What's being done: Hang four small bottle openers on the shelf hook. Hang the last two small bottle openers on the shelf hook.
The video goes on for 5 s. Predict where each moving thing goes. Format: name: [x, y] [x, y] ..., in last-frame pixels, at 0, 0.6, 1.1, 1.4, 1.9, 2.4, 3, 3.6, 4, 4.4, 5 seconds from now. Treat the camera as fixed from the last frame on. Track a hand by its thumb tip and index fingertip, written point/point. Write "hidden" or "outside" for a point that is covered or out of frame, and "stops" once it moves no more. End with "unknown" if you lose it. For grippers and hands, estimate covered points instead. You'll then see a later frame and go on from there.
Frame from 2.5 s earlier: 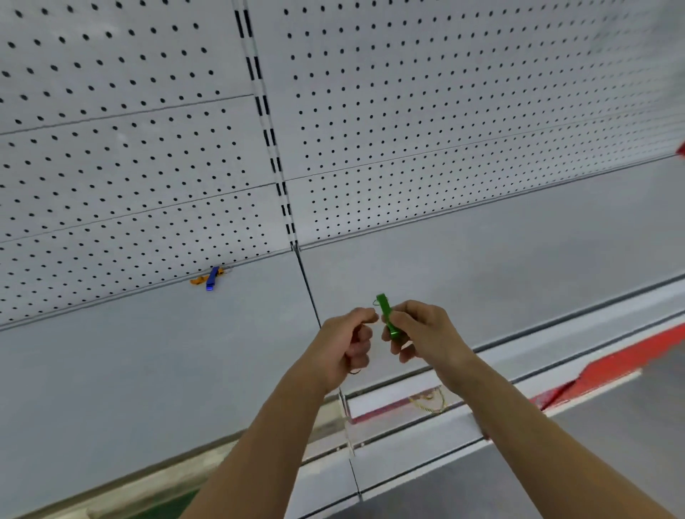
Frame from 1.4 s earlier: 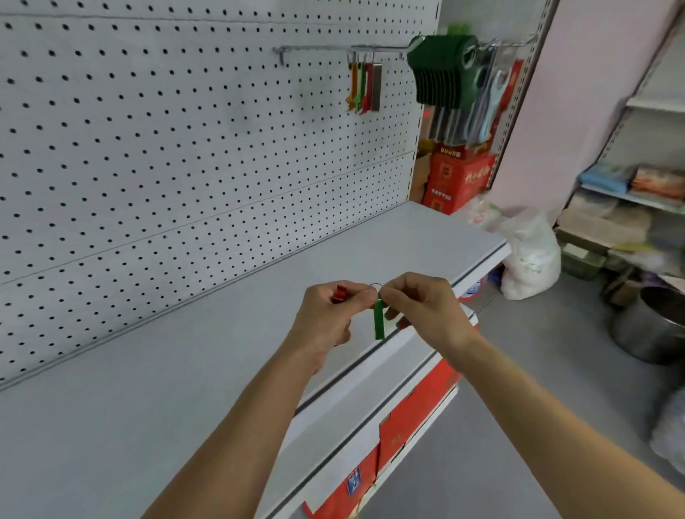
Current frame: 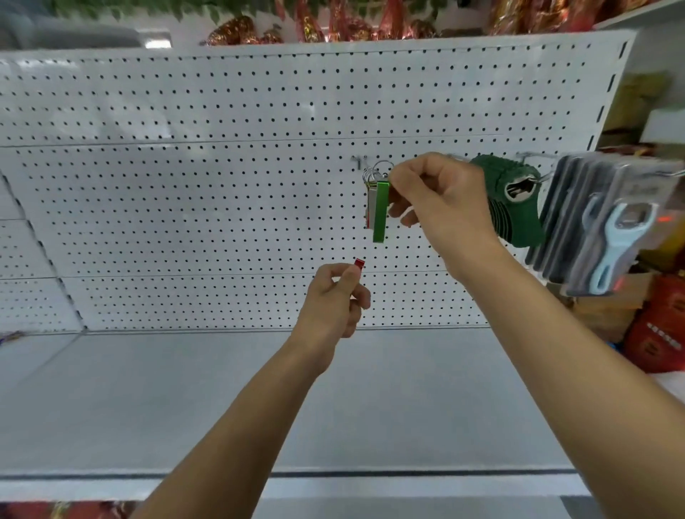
small red bottle opener: [359, 265] [336, 243] [337, 255] [336, 273] [372, 265] [389, 227] [381, 217] stops
left hand: [354, 269]/[358, 275] [328, 252]/[338, 253] [335, 255]/[345, 261] [343, 270]/[331, 246] [355, 266]/[365, 275] [356, 241]/[367, 250] [358, 279]/[357, 271] [333, 369]/[327, 356] [229, 481]/[227, 468] outside outside
right hand: [396, 172]/[391, 186] [387, 185]/[381, 195] [344, 281]/[350, 283] [361, 295]/[349, 285] [393, 243]/[386, 236] [398, 176]/[396, 186] [389, 172]/[383, 180] [368, 352]/[363, 334] [275, 469]/[273, 448] outside outside

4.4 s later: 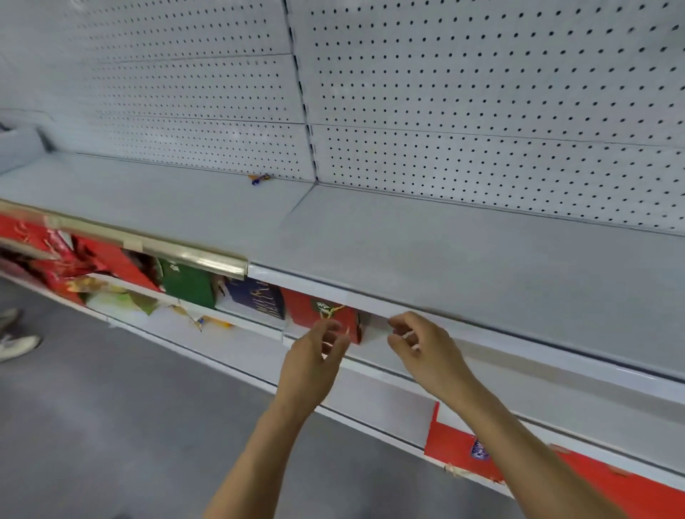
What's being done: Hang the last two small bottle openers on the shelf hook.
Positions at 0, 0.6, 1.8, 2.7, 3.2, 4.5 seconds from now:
small blue bottle opener: [258, 180] [258, 180] [261, 179] [273, 197] [370, 272] outside
small orange bottle opener: [259, 177] [259, 177] hidden hidden [357, 250] outside
left hand: [346, 334]/[342, 328] [239, 244]/[241, 242] [254, 176]/[264, 177] [264, 205]/[257, 209] [373, 257]/[377, 268] outside
right hand: [390, 334]/[386, 322] [276, 246]/[276, 241] [254, 175]/[262, 177] [269, 203]/[272, 204] [362, 277]/[368, 280] outside

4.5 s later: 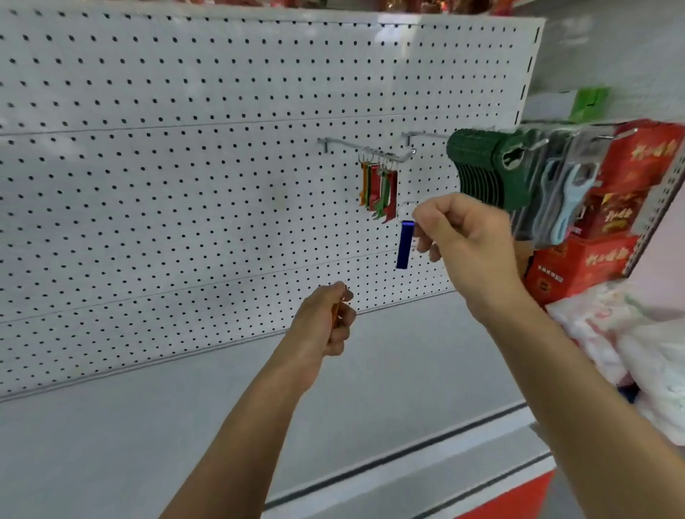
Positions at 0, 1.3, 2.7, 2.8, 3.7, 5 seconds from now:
small blue bottle opener: [405, 244] [387, 197] stops
small orange bottle opener: [337, 314] [377, 263] [434, 199] [421, 196] [389, 197] [398, 198]
left hand: [342, 291]/[352, 301] [360, 259]/[378, 272] [391, 237]/[390, 215] [375, 214]/[374, 194] [366, 122]/[382, 128] [381, 109]/[406, 117]
right hand: [421, 212]/[414, 223] [382, 261]/[381, 268] [442, 155]/[444, 164] [430, 149]/[430, 160] [397, 161]/[394, 171] [429, 158]/[421, 155]

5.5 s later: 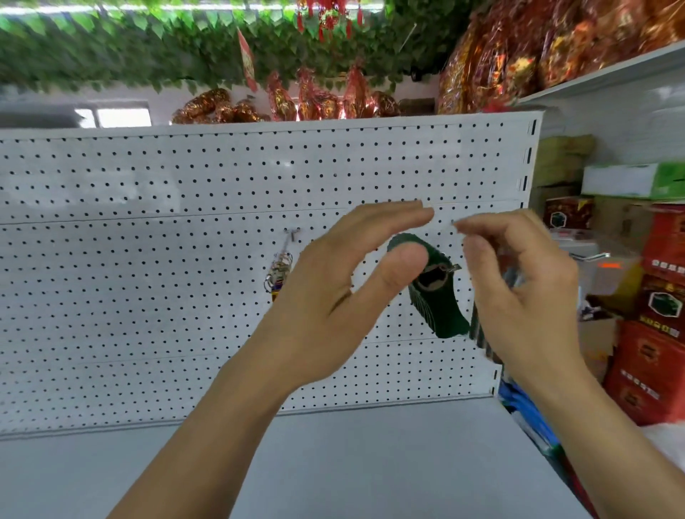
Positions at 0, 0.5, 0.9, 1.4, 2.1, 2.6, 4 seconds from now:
left hand: [412, 239]/[428, 212] [387, 231]/[425, 229] [393, 222]/[421, 222] [423, 231]/[440, 230] [432, 195]/[460, 187] [545, 227]/[537, 202] [533, 251]/[520, 227]
right hand: [473, 238]/[454, 229] [414, 312]/[438, 230] [410, 291]/[427, 231] [439, 273]/[428, 235] [523, 286]/[520, 255] [581, 254]/[578, 212] [572, 260]/[575, 228]

